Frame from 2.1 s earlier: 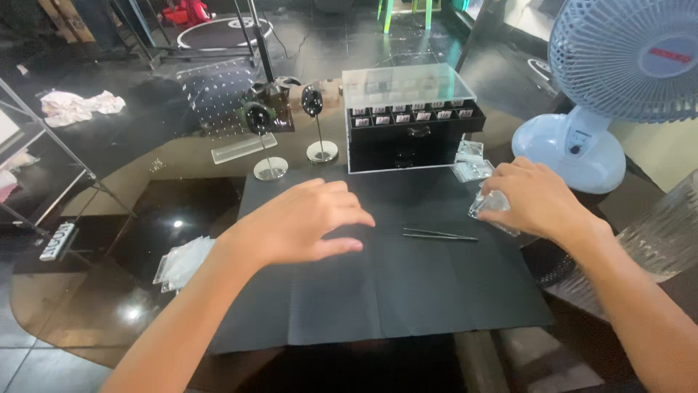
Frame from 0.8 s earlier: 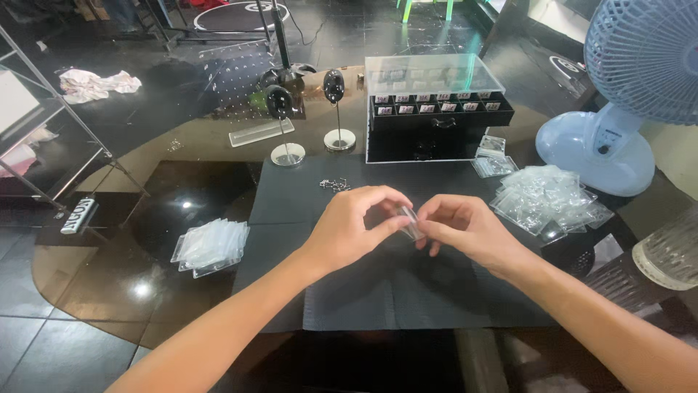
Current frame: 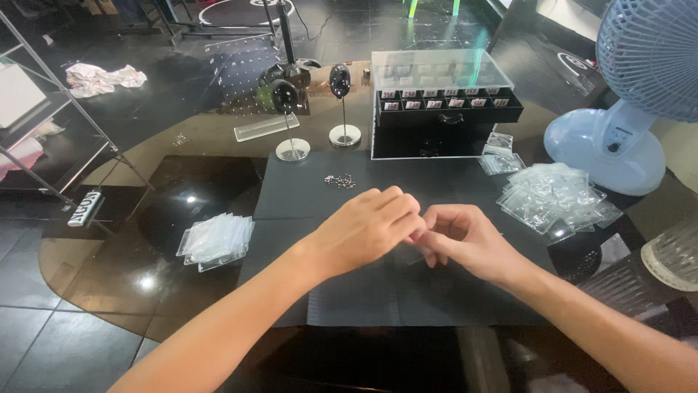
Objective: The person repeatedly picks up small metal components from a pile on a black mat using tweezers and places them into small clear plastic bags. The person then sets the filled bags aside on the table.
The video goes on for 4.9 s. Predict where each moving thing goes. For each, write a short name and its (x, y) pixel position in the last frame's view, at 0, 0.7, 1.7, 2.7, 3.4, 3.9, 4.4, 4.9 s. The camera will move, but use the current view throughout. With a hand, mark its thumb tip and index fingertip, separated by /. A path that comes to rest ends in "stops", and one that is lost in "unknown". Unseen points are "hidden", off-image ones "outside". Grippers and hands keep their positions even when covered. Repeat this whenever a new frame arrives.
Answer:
metal tweezers: hidden hidden (456, 225) (442, 211) (440, 209) (409, 164) (369, 171) (469, 218)
small clear zip bag: (412, 247) (404, 216) (390, 205) (402, 222) (403, 220) (312, 146) (307, 146) (321, 155)
left hand: (420, 237)/(407, 227) (420, 233)/(421, 196) (399, 212)/(403, 191) (407, 235)/(421, 208) (411, 233)/(420, 203) (330, 162)/(325, 125) (322, 156)/(318, 126) (334, 168)/(335, 136)
right hand: (417, 240)/(421, 249) (426, 221)/(427, 222) (473, 230)/(476, 234) (452, 210)/(445, 210) (451, 208)/(445, 203) (423, 165)/(423, 159) (381, 174)/(378, 170) (489, 222)/(484, 217)

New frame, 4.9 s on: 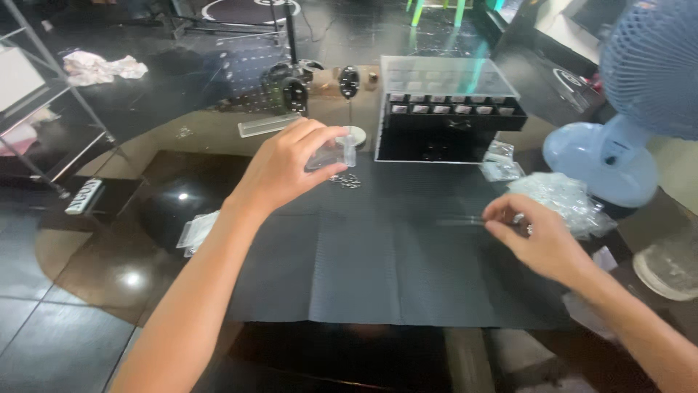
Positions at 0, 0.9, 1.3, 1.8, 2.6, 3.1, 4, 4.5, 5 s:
metal tweezers: (471, 223) (482, 245) (482, 245) (482, 245) hidden hidden hidden (468, 240) (465, 202)
small clear zip bag: hidden hidden (522, 210) (457, 211) (413, 244) (410, 254) (413, 216) (405, 210) (403, 207)
left hand: (343, 166)/(347, 134) (236, 242)/(237, 186) (383, 252)/(400, 223) (438, 225)/(442, 200) (426, 222)/(417, 218) (429, 230)/(417, 228) (423, 227)/(431, 195) (414, 218)/(421, 193) (413, 212)/(417, 190)
right hand: (491, 227)/(487, 222) (547, 190)/(542, 186) (517, 211)/(511, 199) (465, 209)/(466, 200) (430, 229)/(425, 241) (422, 231)/(426, 238) (436, 218)/(430, 218) (478, 244)/(489, 240) (486, 219)/(479, 220)

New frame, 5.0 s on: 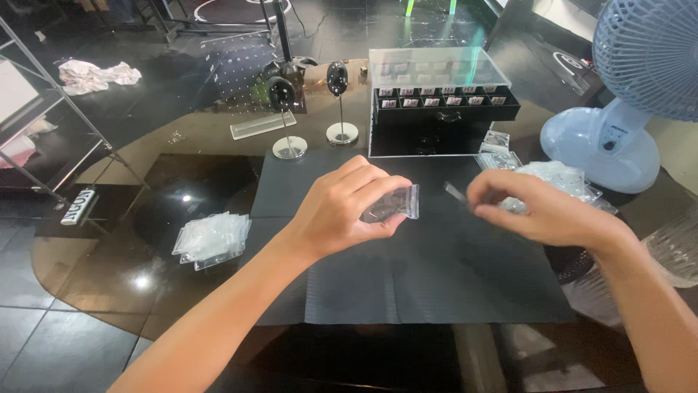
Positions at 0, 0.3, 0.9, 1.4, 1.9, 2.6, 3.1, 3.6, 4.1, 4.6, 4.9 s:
metal tweezers: (459, 195) (456, 200) (446, 200) (434, 218) (434, 216) (434, 193) (367, 172) (385, 174) (509, 254) (503, 245) (503, 245)
small clear zip bag: (392, 204) (394, 206) (399, 209) (404, 221) (404, 221) (374, 199) (329, 154) (324, 153) (316, 150) (209, 233) hidden
left hand: (402, 208)/(405, 186) (406, 213)/(407, 188) (409, 217)/(414, 187) (410, 228)/(419, 200) (412, 228)/(421, 200) (384, 209)/(390, 175) (343, 164)/(342, 129) (335, 159)/(334, 126) (327, 164)/(333, 124) (222, 241)/(218, 202) (252, 217)/(253, 170)
right hand: (479, 212)/(472, 213) (471, 208)/(471, 205) (457, 203)/(444, 193) (441, 221)/(435, 216) (443, 219)/(436, 216) (458, 193)/(455, 190) (388, 172)/(387, 168) (415, 178)/(414, 170) (503, 258)/(504, 258) (548, 202)/(554, 195) (568, 188)/(562, 189)

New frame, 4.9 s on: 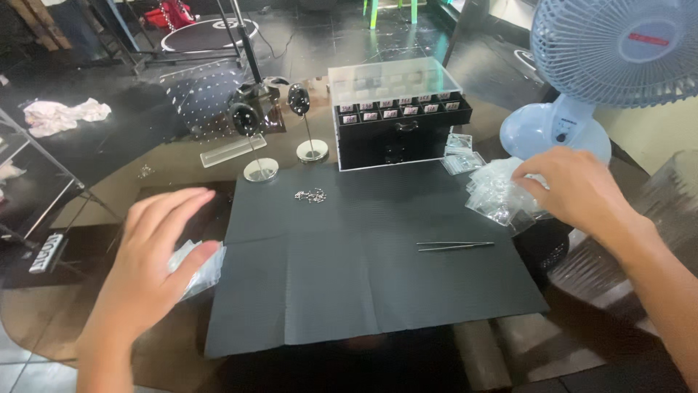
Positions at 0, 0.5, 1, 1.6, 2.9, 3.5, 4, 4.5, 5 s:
metal tweezers: (456, 246) (456, 246) (456, 246) (456, 246) (456, 246) (456, 246) (456, 246) (434, 240) (395, 204)
small clear zip bag: (528, 186) (492, 154) (458, 175) (370, 211) (379, 228) (362, 222) (351, 213) stops
left hand: (214, 244)/(212, 198) (351, 222)/(356, 203) (358, 215)/(364, 194) (372, 209)/(368, 218) (386, 240)/(374, 222) (378, 228)/(374, 202) (363, 218)/(363, 193) stops
right hand: (522, 180)/(519, 182) (521, 146)/(516, 173) (473, 154)/(471, 158) (379, 232)/(376, 213) (386, 220)/(380, 219) (384, 218)/(382, 214) (427, 227)/(428, 224) (459, 240)/(457, 241) (429, 206)/(423, 200)

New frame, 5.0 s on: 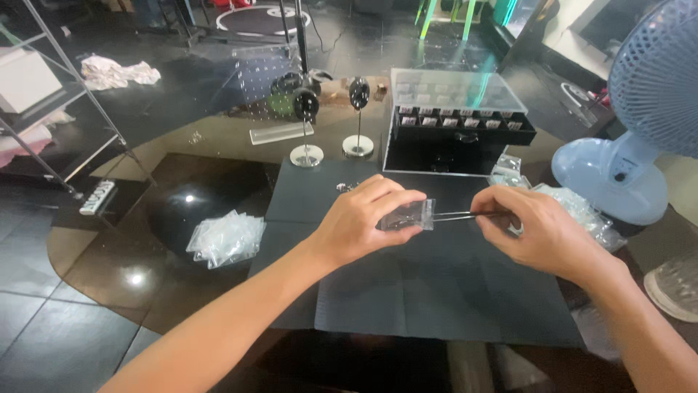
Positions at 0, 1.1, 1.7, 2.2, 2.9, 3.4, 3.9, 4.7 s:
metal tweezers: (466, 215) (459, 227) (460, 230) (473, 206) (401, 180) (392, 176) (490, 257) (487, 252)
small clear zip bag: (407, 215) (424, 237) (423, 231) (403, 211) (345, 152) (348, 158) (360, 170) (282, 157)
left hand: (419, 228)/(421, 198) (426, 245)/(437, 220) (424, 240)/(434, 216) (414, 222)/(417, 193) (355, 160)/(353, 133) (358, 165)/(357, 140) (370, 179)/(370, 154) (302, 170)/(292, 130)
right hand: (485, 224)/(479, 217) (455, 234)/(453, 229) (453, 238)/(452, 232) (480, 209)/(484, 205) (412, 185)/(413, 179) (409, 180)/(410, 174) (497, 262)/(498, 262) (467, 246)/(462, 237)

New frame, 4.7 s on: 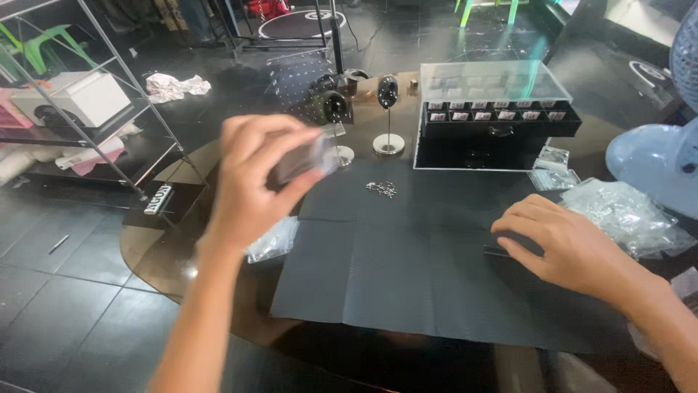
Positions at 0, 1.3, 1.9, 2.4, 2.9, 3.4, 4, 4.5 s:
small clear zip bag: hidden (599, 193) (466, 214) (454, 237) (466, 246) (466, 231) (448, 222) (450, 219)
left hand: (326, 171)/(316, 133) (413, 207)/(409, 215) (459, 220)/(459, 208) (460, 218)/(465, 213) (461, 228)/(449, 224) (470, 231)/(455, 226) (463, 242)/(465, 204) (465, 231)/(468, 202)
right hand: (501, 245)/(497, 236) (596, 197)/(595, 174) (475, 223)/(472, 216) (476, 220)/(470, 228) (465, 228)/(459, 241) (474, 225)/(472, 227) (471, 229)/(469, 225) (481, 223)/(477, 218)

